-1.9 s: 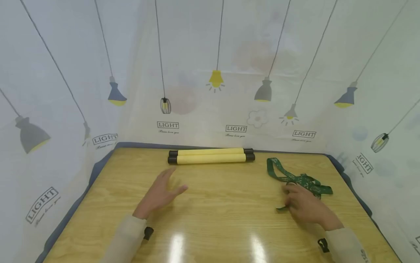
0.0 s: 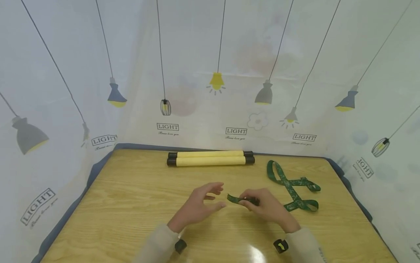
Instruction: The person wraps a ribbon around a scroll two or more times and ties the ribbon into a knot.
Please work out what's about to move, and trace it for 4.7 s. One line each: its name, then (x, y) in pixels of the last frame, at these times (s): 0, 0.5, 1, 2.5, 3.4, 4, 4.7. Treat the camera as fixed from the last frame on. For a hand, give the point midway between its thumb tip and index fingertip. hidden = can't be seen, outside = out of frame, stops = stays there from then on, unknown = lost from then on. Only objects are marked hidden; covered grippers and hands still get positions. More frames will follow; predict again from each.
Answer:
green patterned ribbon: (293, 191) (291, 191) (290, 192) (270, 197) (274, 202) (273, 205) (273, 207)
left hand: (225, 190) (227, 204) (219, 200) (181, 184) (162, 187) (151, 196) (150, 195)
right hand: (238, 199) (233, 203) (237, 204) (265, 196) (278, 201) stops

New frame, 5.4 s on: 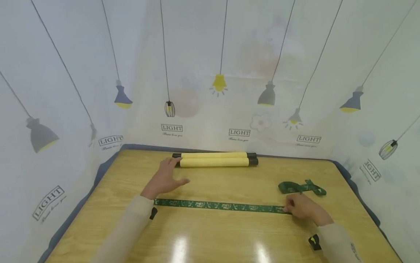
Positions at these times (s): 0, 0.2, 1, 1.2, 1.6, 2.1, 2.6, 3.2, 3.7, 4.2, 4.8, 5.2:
yellow scroll with dark end caps: (215, 160) (215, 160) (215, 160) (215, 160) (214, 160) (213, 160) (211, 165) (212, 180) (219, 195) (221, 203) stops
left hand: (188, 167) (200, 162) (219, 156) (219, 156) (219, 158) (218, 158) (215, 163) (215, 181) (222, 191) (224, 196) stops

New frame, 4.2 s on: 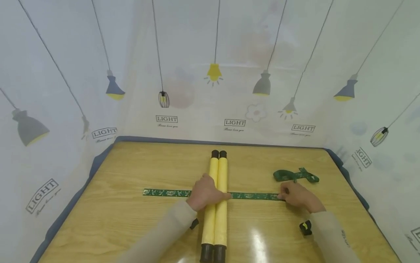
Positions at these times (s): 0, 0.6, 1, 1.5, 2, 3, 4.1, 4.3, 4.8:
green patterned ribbon: (269, 197) (269, 197) (269, 197) (269, 197) (269, 197) (265, 202) (256, 201) (252, 200) (245, 200)
left hand: (220, 186) (221, 186) (220, 187) (207, 182) (188, 188) (179, 188) (154, 183) (149, 183) (138, 183)
right hand: (277, 193) (277, 193) (278, 193) (278, 193) (278, 193) (279, 201) (291, 199) stops

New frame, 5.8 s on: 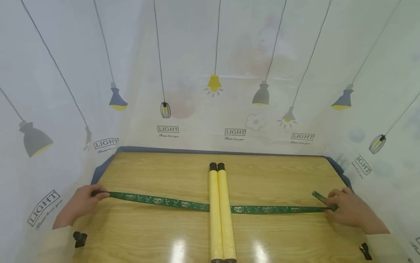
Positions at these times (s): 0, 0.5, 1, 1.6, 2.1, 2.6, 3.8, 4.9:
left hand: (115, 191) (110, 194) (129, 189) (172, 200) (179, 203) (180, 199) (213, 174) (226, 184)
right hand: (319, 208) (349, 204) (324, 189) (288, 196) (275, 206) (275, 202) (246, 172) (226, 181)

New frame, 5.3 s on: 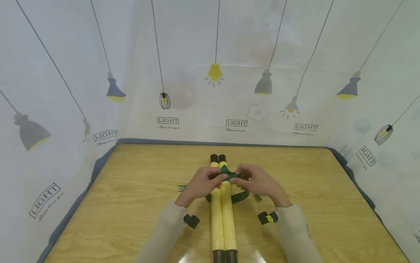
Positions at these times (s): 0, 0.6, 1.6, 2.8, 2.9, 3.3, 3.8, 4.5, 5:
green patterned ribbon: (234, 198) (226, 180) (224, 187) (222, 175) (222, 177) (221, 186) (221, 193) stops
left hand: (224, 178) (223, 173) (219, 172) (188, 167) (187, 168) (176, 177) (164, 186) (161, 190) (142, 189)
right hand: (232, 179) (234, 180) (236, 176) (257, 174) (260, 175) (273, 180) (277, 185) (286, 190) (308, 190)

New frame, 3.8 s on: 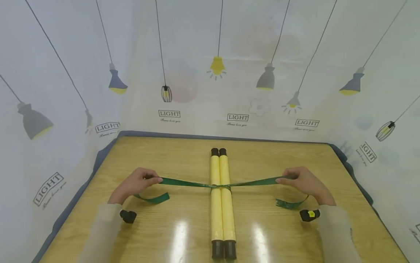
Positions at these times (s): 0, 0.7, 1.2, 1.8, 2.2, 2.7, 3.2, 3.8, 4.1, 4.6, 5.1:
left hand: (165, 179) (162, 182) (143, 181) (154, 181) (185, 191) (198, 194) (198, 193) (204, 185) (206, 183) (210, 181) (212, 179)
right hand: (277, 180) (286, 185) (307, 186) (316, 177) (311, 183) (310, 186) (306, 184) (299, 174) (288, 167) (266, 160) (244, 161)

